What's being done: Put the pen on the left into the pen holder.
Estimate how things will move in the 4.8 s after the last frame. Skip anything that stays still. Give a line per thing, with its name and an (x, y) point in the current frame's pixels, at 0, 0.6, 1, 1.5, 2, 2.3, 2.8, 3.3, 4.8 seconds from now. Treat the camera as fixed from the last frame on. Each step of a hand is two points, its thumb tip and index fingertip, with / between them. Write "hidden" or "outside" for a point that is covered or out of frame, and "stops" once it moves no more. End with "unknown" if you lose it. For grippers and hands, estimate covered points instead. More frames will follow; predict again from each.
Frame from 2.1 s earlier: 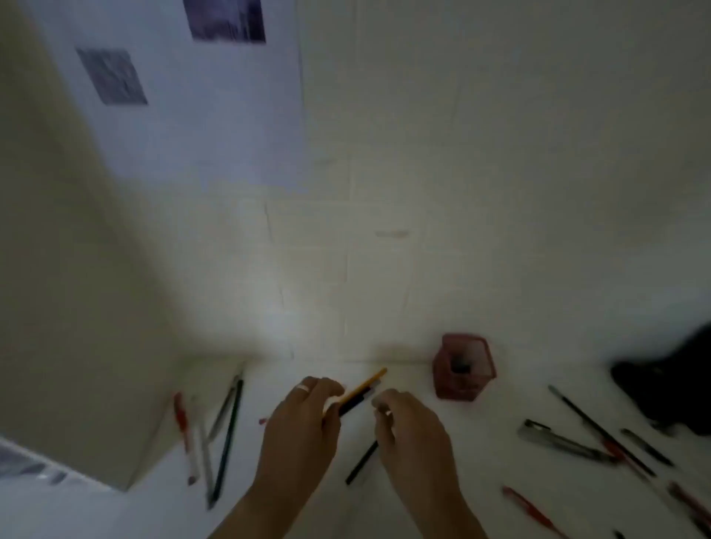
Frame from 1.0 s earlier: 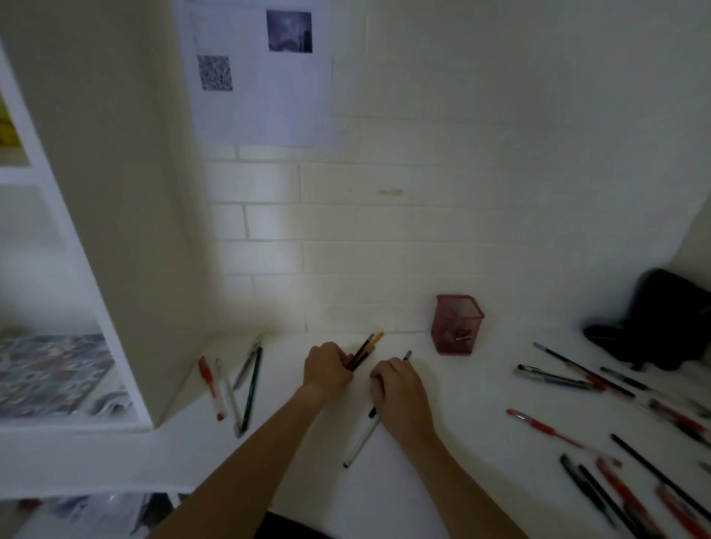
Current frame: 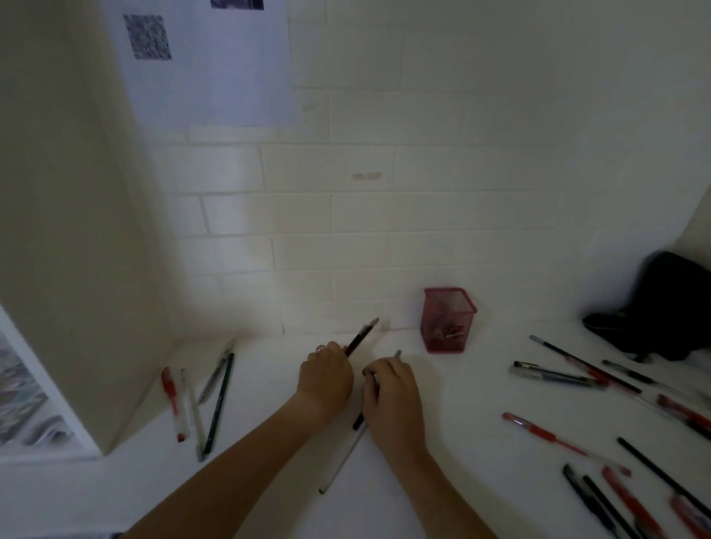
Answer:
bunch of yellow and black pencils: (348, 350) (403, 305) (468, 225) (465, 221) (453, 248) (453, 268) (444, 282) (433, 289) (427, 283)
bunch of red and clear pens with a green pencil: (200, 402) (200, 402) (200, 402) (200, 402) (200, 402) (200, 402) (200, 402) (200, 402) (291, 354)
left hand: (335, 352)/(332, 352) (391, 333)/(396, 329) (465, 247)/(463, 246) (459, 232)/(464, 228) (454, 260)/(455, 258) (457, 272)/(452, 271) (445, 285)/(437, 264) (430, 287)/(420, 288) (278, 357)/(273, 348)
right hand: (372, 377)/(365, 377) (415, 288)/(398, 286) (472, 217)/(473, 192) (507, 228)/(524, 202) (463, 295)/(460, 274) (472, 283)/(478, 265) (457, 285)/(447, 289) (449, 299)/(455, 289) (340, 375)/(337, 378)

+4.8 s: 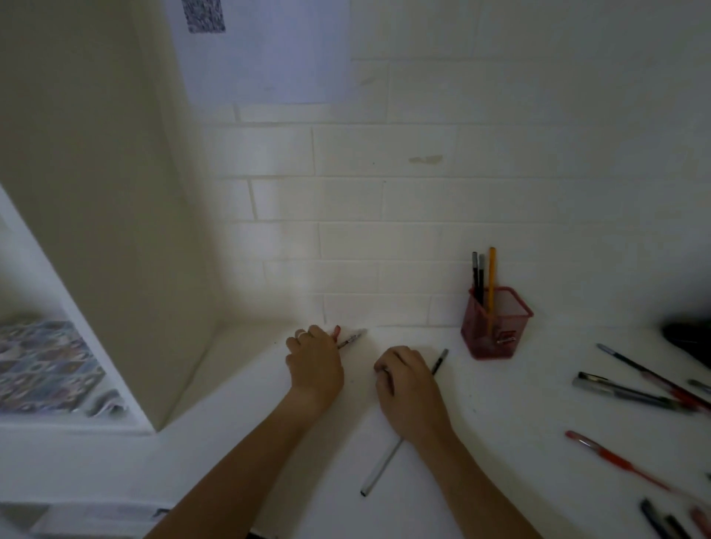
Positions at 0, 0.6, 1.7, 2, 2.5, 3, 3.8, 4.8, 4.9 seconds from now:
bunch of red and clear pens with a green pencil: (333, 346) (354, 348) (403, 297) (462, 244) (522, 235) (508, 269) (494, 284) (507, 294) (507, 294)
black pencil and white pen pair: (398, 445) (398, 445) (398, 445) (398, 445) (398, 445) (398, 445) (398, 445) (425, 389) (425, 391)
left hand: (320, 348)/(315, 338) (344, 352)/(338, 348) (418, 294)/(414, 301) (480, 238)/(481, 237) (541, 220)/(545, 217) (520, 262)/(518, 245) (495, 280)/(491, 289) (423, 370)/(414, 369) (421, 371)/(407, 369)
right hand: (383, 372)/(381, 375) (386, 367)/(382, 368) (403, 291)/(411, 252) (482, 285)/(469, 270) (512, 271)/(513, 254) (510, 305)/(507, 300) (507, 296)/(501, 282) (470, 349)/(466, 344) (469, 359)/(464, 354)

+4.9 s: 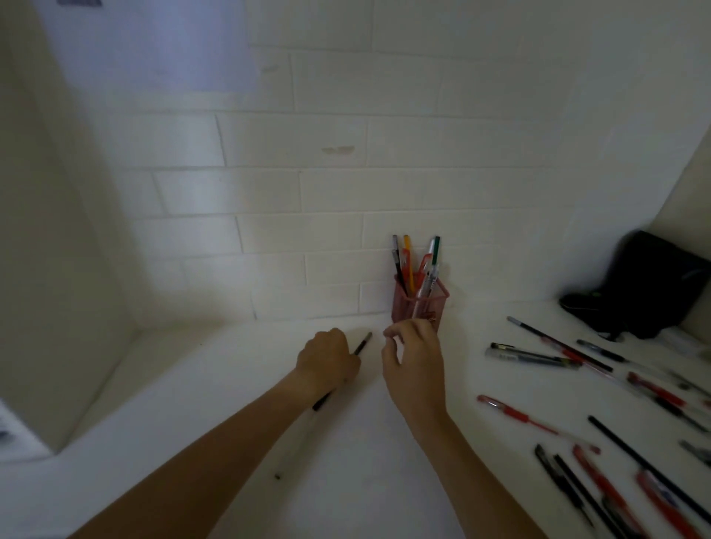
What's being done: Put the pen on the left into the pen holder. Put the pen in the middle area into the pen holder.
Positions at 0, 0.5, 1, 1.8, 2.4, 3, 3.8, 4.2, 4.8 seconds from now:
black pencil and white pen pair: (342, 373) (328, 386) (350, 407) (389, 373) (458, 264) (439, 282) (475, 319) stops
red and black gel pen pair: (535, 423) (535, 423) (535, 423) (535, 423) (535, 423) (535, 423) (535, 423) (518, 394) (551, 489)
left hand: (351, 357)/(338, 357) (335, 363)/(326, 364) (359, 393)/(344, 400) (373, 373)/(373, 365) (420, 297)/(429, 281) (413, 300)/(426, 298) (438, 352)/(446, 341) (479, 424)/(503, 412) (516, 447)/(529, 441)
right hand: (391, 340)/(387, 336) (320, 395)/(339, 387) (372, 367)/(381, 382) (385, 352)/(380, 376) (471, 249)/(466, 255) (429, 283)/(437, 288) (501, 357)/(497, 351) (520, 388)/(517, 391) (532, 452)/(554, 462)

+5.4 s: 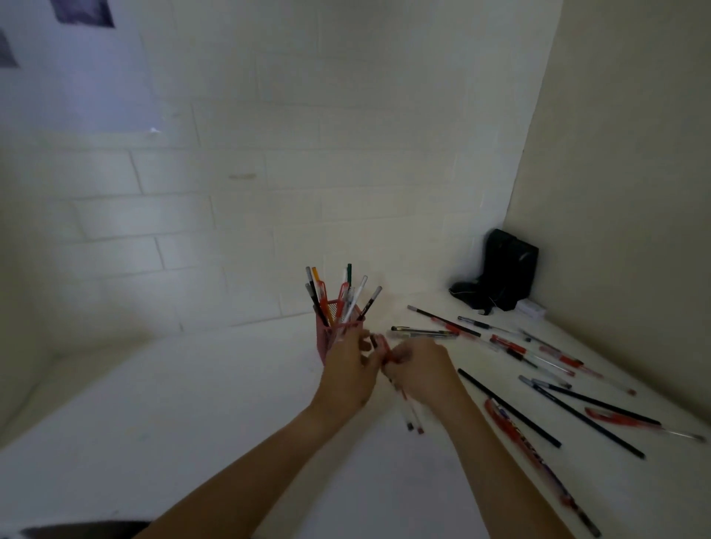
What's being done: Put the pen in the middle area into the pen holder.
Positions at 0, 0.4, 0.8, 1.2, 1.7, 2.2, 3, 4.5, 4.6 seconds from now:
red and black gel pen pair: (396, 385) (351, 276) (336, 300) (336, 303) (335, 312) (335, 312) (335, 312) hidden hidden
bunch of black pencil, red pen and black pen: (461, 425) (461, 425) (461, 425) (461, 425) (461, 425) (475, 456) (455, 443) (357, 269) (355, 276)
left hand: (382, 344)/(376, 334) (348, 265)/(355, 252) (330, 296)/(331, 269) (343, 286)/(340, 276) (400, 375)/(413, 358) (443, 415)/(454, 399) (415, 396)/(418, 388) (349, 258)/(357, 240) (346, 265)/(354, 248)
right hand: (388, 367)/(388, 376) (353, 273)/(349, 268) (340, 305)/(342, 284) (341, 306)/(337, 296) (415, 364)/(418, 361) (454, 411)/(469, 417) (444, 415)/(470, 431) (356, 265)/(349, 263) (353, 274)/(348, 275)

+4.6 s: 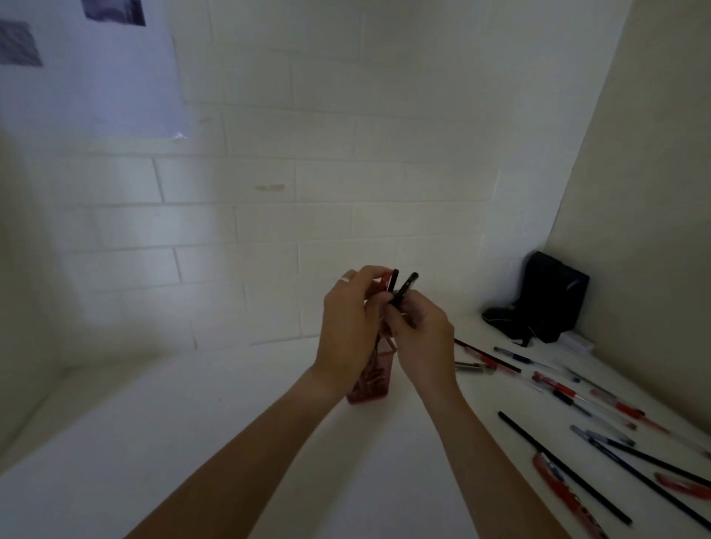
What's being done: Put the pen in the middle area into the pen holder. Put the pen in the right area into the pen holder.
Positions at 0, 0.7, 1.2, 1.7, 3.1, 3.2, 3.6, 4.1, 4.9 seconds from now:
bunch of black pencil, red pen and black pen: (390, 304) (382, 324) (370, 323) (379, 332) (379, 332) (379, 332) (379, 332) (379, 332) hidden
bunch of black pencil, patterned pencil and red pen: (564, 481) (564, 481) (564, 481) (564, 481) (513, 491) (504, 491) (479, 486) (453, 462) (378, 322)
left hand: (381, 292)/(392, 274) (362, 325)/(334, 303) (367, 326)/(365, 330) (386, 383)/(359, 340) (492, 451)/(500, 438) (479, 447)/(492, 434) (447, 442)/(446, 406) (440, 422)/(428, 423) (361, 329)/(367, 322)
right hand: (389, 302)/(382, 303) (381, 328)/(398, 306) (374, 331)/(364, 323) (412, 371)/(414, 357) (499, 481)/(526, 479) (489, 478)/(510, 466) (461, 472)/(483, 450) (444, 454)/(462, 463) (377, 334)/(375, 334)

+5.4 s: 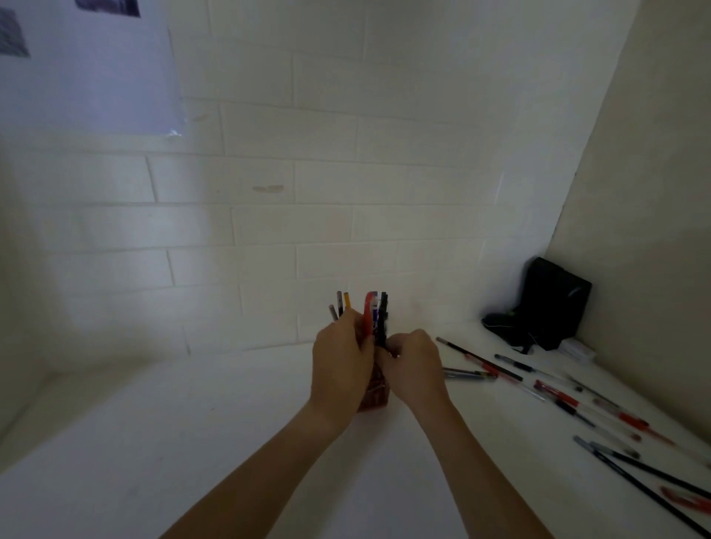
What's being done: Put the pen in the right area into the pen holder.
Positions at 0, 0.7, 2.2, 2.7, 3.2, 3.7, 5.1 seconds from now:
gray translucent pen: (464, 377) (464, 377) (438, 354) (363, 302) hidden hidden hidden
black-capped gel pen: (467, 372) (467, 372) (450, 363) (402, 311) (377, 340) (377, 341) hidden
left hand: (366, 333)/(368, 332) (375, 356)/(383, 354) (432, 340)/(432, 338) (369, 306)/(366, 304) (369, 339)/(360, 299) (381, 347)/(385, 324) (435, 386)/(446, 379)
right hand: (375, 343)/(380, 361) (394, 351)/(392, 355) (437, 359)/(436, 355) (397, 300)/(394, 302) (380, 343)/(376, 340) (385, 347)/(381, 346) (485, 370)/(481, 365)

